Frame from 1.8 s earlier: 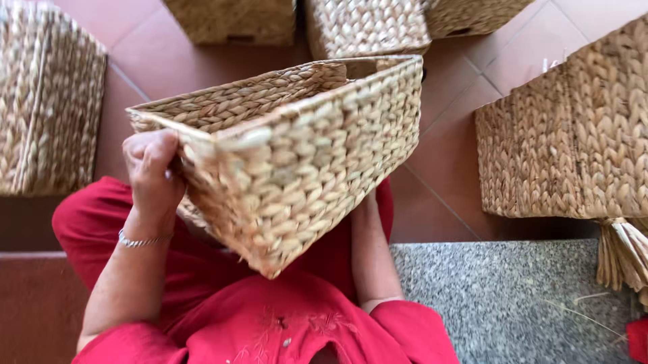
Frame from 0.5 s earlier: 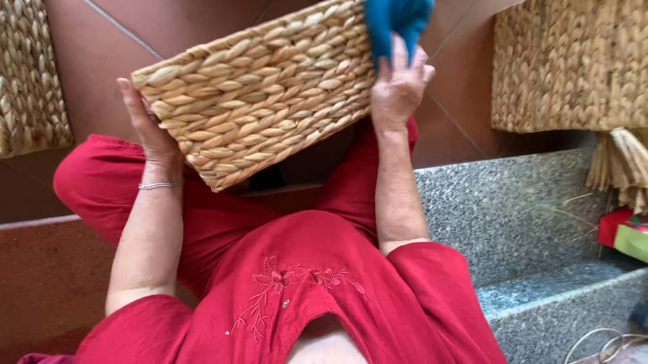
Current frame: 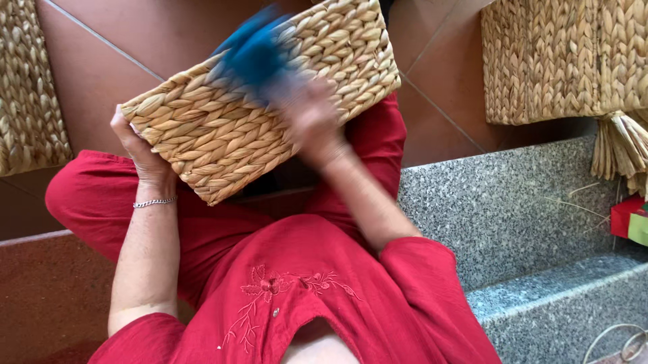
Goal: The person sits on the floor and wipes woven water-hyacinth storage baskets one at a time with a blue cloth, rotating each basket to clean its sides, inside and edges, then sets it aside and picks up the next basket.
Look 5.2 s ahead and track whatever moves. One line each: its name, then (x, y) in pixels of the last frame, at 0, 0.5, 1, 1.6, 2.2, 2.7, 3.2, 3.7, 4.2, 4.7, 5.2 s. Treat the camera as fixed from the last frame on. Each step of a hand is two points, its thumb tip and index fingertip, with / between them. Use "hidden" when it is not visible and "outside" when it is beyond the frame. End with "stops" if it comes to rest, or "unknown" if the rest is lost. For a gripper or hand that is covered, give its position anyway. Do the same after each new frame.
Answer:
rectangular woven basket: (258, 101) (267, 96) (267, 99) (266, 105) (260, 103) (266, 95) (273, 101) (267, 99) (275, 95) (277, 89) (270, 95)
blue cloth: (253, 56) (174, 148) (336, 36) (401, 20) (357, 59) (197, 167) (319, 60) (393, 21) (244, 125) (259, 125) (375, 32)
left hand: (115, 108)/(155, 91) (110, 110)/(154, 87) (123, 105)/(161, 94) (128, 106)/(160, 95) (117, 99)/(156, 84) (116, 99)/(161, 80) (139, 108)/(164, 113) (159, 122)/(183, 118) (181, 125)/(184, 116) (203, 146)/(186, 125) (185, 127)/(194, 124)
right hand: (299, 104)/(289, 84) (237, 172)/(215, 157) (329, 93)/(331, 68) (375, 55)/(386, 30) (356, 100)/(361, 83) (251, 179)/(229, 171) (328, 110)/(321, 89) (372, 51)/(389, 23) (283, 146)/(266, 134) (288, 160)/(270, 143) (362, 48)/(372, 12)

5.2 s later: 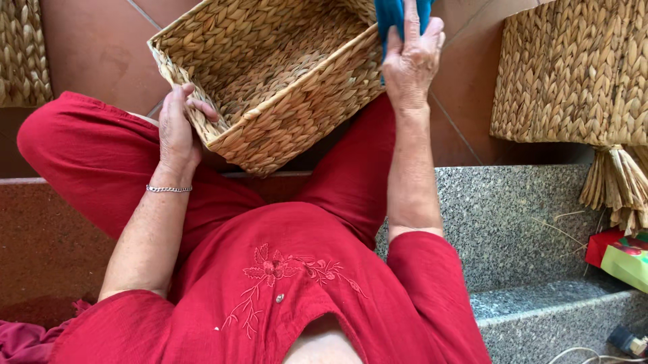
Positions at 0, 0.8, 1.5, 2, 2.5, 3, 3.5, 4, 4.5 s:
rectangular woven basket: (278, 69) (276, 72) (287, 70) (289, 71) (289, 61) (279, 63) (294, 34) outside (226, 3)
blue cloth: (400, 20) (396, 12) (386, 18) (312, 38) (220, 128) (420, 24) (362, 20) (200, 67) outside
left hand: (182, 87)/(193, 86) (176, 76)/(196, 78) (166, 73)/(199, 81) (188, 127)/(199, 102) (190, 125)/(195, 121) (254, 122)/(238, 119) (223, 57)/(217, 74) (163, 7)/outside (185, 72)/(130, 52)
right hand: (384, 35)/outside (386, 26)/(395, 1) (370, 37)/(378, 4) (333, 82)/(319, 59) (267, 147)/(240, 132) (389, 35)/(416, 12) (360, 60)/(358, 27) (243, 97)/(208, 79) outside

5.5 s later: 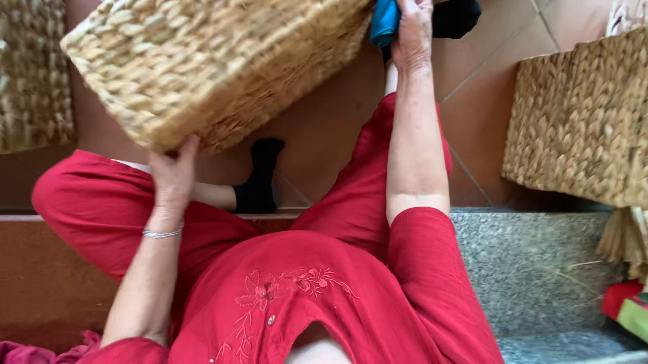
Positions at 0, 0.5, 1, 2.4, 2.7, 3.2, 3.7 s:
rectangular woven basket: (218, 61) (261, 98) (271, 105) (295, 82) (300, 73) (292, 83) (289, 84)
blue cloth: (397, 16) (420, 37) (374, 29) (405, 63) (246, 111) (407, 52) (284, 88)
left hand: (197, 132)/(170, 116) (165, 91)/(131, 81) (172, 93)/(165, 92) (211, 116)/(197, 101) (206, 109)/(198, 102) (208, 117)/(202, 110) (177, 108)/(188, 101)

